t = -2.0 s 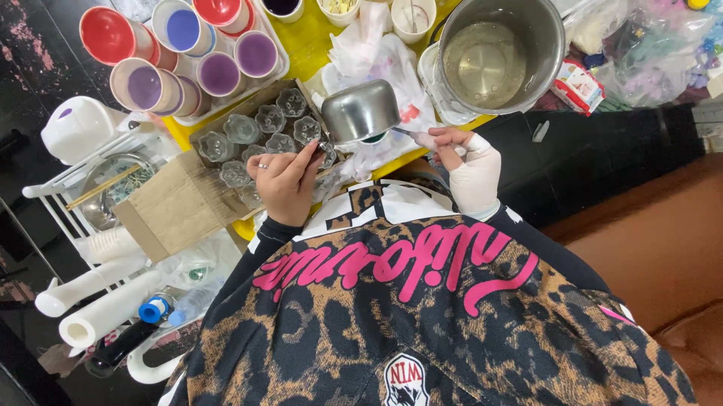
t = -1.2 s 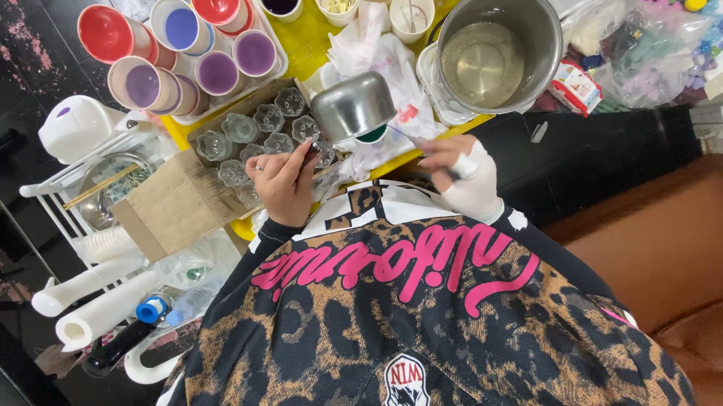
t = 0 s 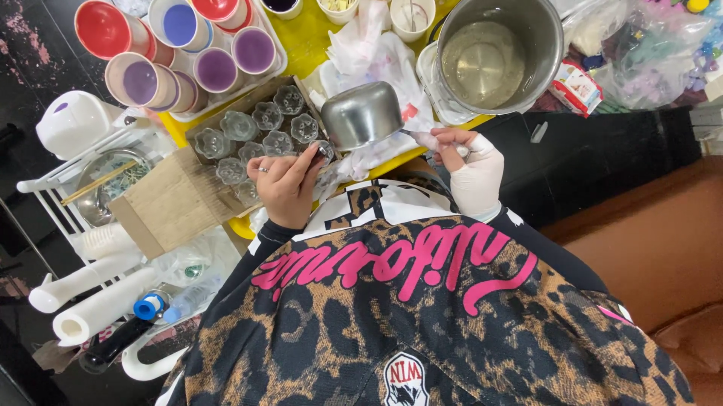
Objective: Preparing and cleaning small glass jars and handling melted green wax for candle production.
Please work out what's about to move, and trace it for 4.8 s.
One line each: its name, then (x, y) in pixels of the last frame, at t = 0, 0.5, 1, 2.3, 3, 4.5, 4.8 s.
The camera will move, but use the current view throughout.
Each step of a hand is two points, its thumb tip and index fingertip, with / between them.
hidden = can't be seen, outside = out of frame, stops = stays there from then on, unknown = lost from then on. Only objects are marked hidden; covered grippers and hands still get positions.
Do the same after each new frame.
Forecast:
small steel saucepan with wooden handle: (361, 115) (362, 114) (344, 102) (356, 111) (351, 107) (512, 38) (499, 43)
metal spatula with pink wrapped handle: (421, 138) (423, 138) (410, 146) (417, 139) (412, 152) (595, 56) (580, 46)
left hand: (323, 163)/(317, 147) (323, 161)/(317, 146) (310, 159)/(301, 143) (317, 163)/(310, 148) (315, 160)/(306, 146) (448, 46)/(433, 56) (437, 43)/(422, 53)
right hand: (444, 142)/(442, 140) (447, 141)/(445, 140) (432, 171)/(422, 167) (440, 149)/(439, 143) (434, 183)/(420, 179) (634, 74)/(657, 60) (623, 46)/(637, 33)

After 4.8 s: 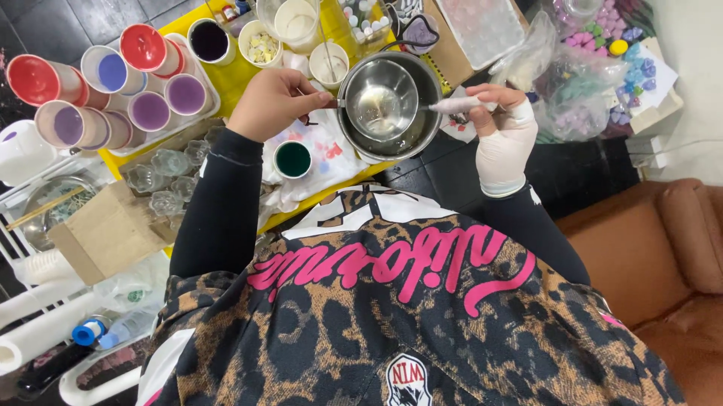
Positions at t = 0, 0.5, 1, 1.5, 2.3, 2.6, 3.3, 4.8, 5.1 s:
small steel saucepan with wooden handle: (381, 99) (372, 111) (359, 104) (351, 97) (349, 82) (349, 92) (344, 103) (360, 101) (360, 101)
metal spatula with pink wrapped handle: (443, 106) (417, 94) (406, 85) (403, 78) (387, 67) (386, 77) (378, 79) (388, 78) (388, 78)
left hand: (326, 97)/(316, 105) (320, 94)/(307, 91) (315, 85)/(300, 71) (310, 72)/(294, 44) (302, 62)/(277, 27) (302, 64)/(277, 23) (296, 64)/(256, 19) (271, 151)/(260, 128) (275, 153)/(264, 131)
right hand: (473, 108)/(484, 99) (448, 90)/(466, 71) (437, 73)/(449, 48) (433, 70)/(442, 42) (420, 60)/(425, 38) (416, 67)/(419, 45) (403, 72)/(410, 30) (406, 155)/(419, 152) (398, 153)/(425, 149)

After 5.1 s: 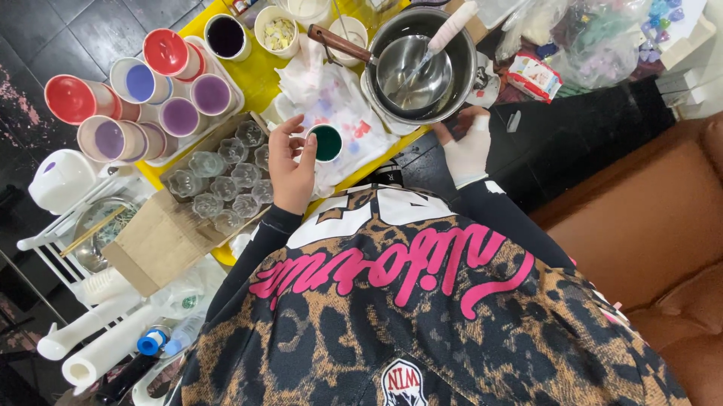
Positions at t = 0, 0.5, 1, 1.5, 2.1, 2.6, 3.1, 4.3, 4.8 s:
paper cup of green wax: (324, 143) (324, 143) (324, 143) (324, 143) (353, 120) (344, 117) (332, 106) (279, 31) (273, 46)
left hand: (314, 140)/(301, 119) (315, 146)/(303, 126) (318, 149)/(308, 132) (322, 144)/(315, 128) (312, 155)/(304, 142) (308, 163)/(299, 149) (310, 157)/(302, 143) (299, 166)/(288, 154) (301, 160)/(291, 148)
right hand: (435, 122)/(463, 114) (446, 120)/(457, 114) (465, 105)/(470, 99) (454, 118)/(473, 121) (370, 154)/(349, 111) (376, 137)/(348, 104) (365, 126)/(341, 92) (309, 56)/(297, 10) (320, 81)/(328, 70)

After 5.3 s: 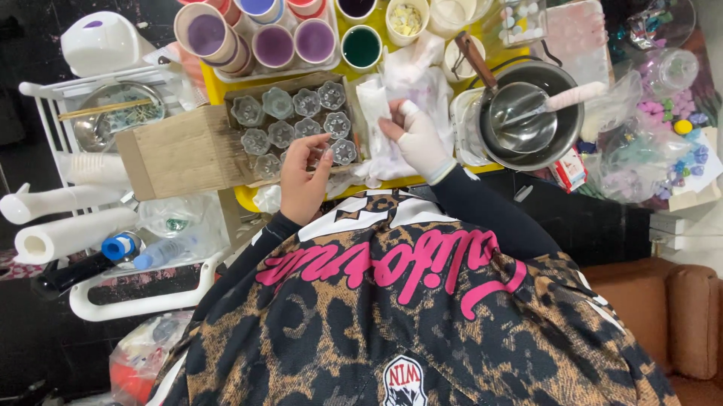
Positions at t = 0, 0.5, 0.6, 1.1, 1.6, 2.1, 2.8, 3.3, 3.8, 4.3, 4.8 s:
white paper tissue: (374, 111) (372, 140) (368, 142) (364, 139) (365, 151) (351, 139) (359, 163) (380, 159) (381, 158) (391, 144) (368, 161)
small faceted glass jar: (247, 111) (247, 111) (247, 111) (247, 111) (247, 111) (247, 111) (247, 111) (247, 111) (210, 126) (274, 150) (351, 167)
left hand: (330, 156)/(327, 138) (364, 150)/(358, 140) (358, 146)/(351, 134) (345, 148)/(348, 128) (348, 157)/(353, 135) (325, 156)/(324, 134) (337, 161)/(338, 146) (250, 125)/(202, 105) (247, 125)/(216, 111) (292, 149)/(275, 127) (365, 164)/(356, 141)
right hand: (380, 122)/(380, 114) (370, 166)/(376, 131) (380, 151)/(379, 131) (369, 168)/(371, 160) (377, 153)/(376, 154) (408, 130)/(402, 136) (374, 167)/(354, 144) (394, 151)/(382, 130) (395, 151)/(386, 129) (400, 144)/(396, 121) (368, 172)/(350, 130)

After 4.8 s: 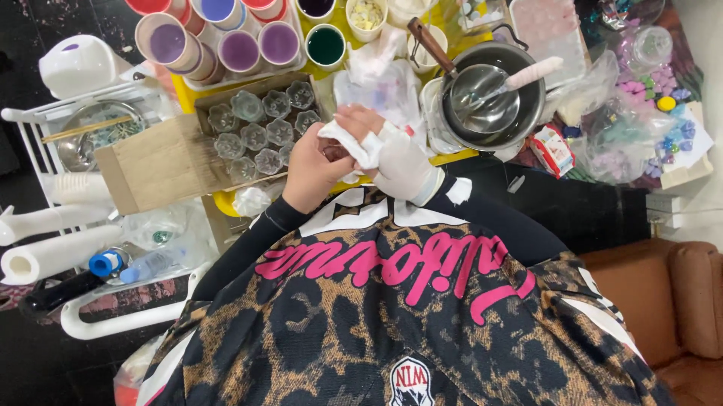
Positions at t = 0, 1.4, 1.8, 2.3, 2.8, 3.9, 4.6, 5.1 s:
white paper tissue: (352, 143) (382, 137) (376, 146) (389, 103) (372, 138) (393, 134) (363, 166) (372, 145)
small faceted glass jar: (334, 149) (360, 161) (363, 170) (329, 141) (354, 149) (322, 146) (338, 142) (349, 154)
left hand: (356, 154)/(345, 132) (382, 176)/(356, 137) (384, 200)/(376, 150) (349, 159)/(327, 115) (364, 163)/(350, 117) (335, 163)/(319, 115) (338, 156)/(346, 128) (352, 177)/(340, 131)
right hand: (358, 162)/(337, 120) (375, 165)/(358, 149) (387, 138)/(361, 147) (387, 112)/(379, 93) (381, 121)/(351, 121) (407, 119)/(382, 106) (374, 185)/(350, 158) (384, 145)/(363, 127)

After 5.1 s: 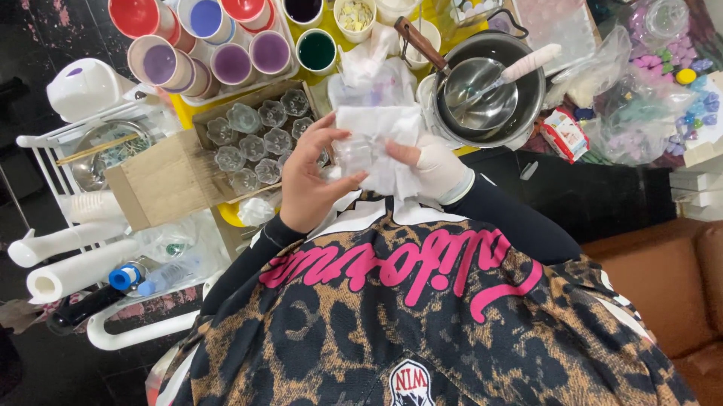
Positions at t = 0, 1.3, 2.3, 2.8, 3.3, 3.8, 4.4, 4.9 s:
white paper tissue: (380, 144) (405, 119) (384, 183) (412, 173) (392, 130) (394, 166) (400, 166) (382, 145)
small faceted glass jar: (355, 156) (331, 153) (352, 172) (340, 167) (344, 167) (353, 169) (351, 174) (346, 156)
left hand: (362, 178)/(346, 133) (323, 160)/(334, 131) (359, 190)/(353, 155) (340, 186)/(338, 149) (355, 193)/(335, 154) (332, 169)/(359, 146) (337, 176)/(359, 153) (360, 166)/(341, 139)
right hand: (391, 144)/(370, 126) (414, 111)/(401, 81) (376, 193)/(371, 186) (387, 176)/(384, 162) (397, 138)/(379, 106) (381, 169)/(372, 156) (378, 187)/(382, 179) (380, 157)/(362, 132)

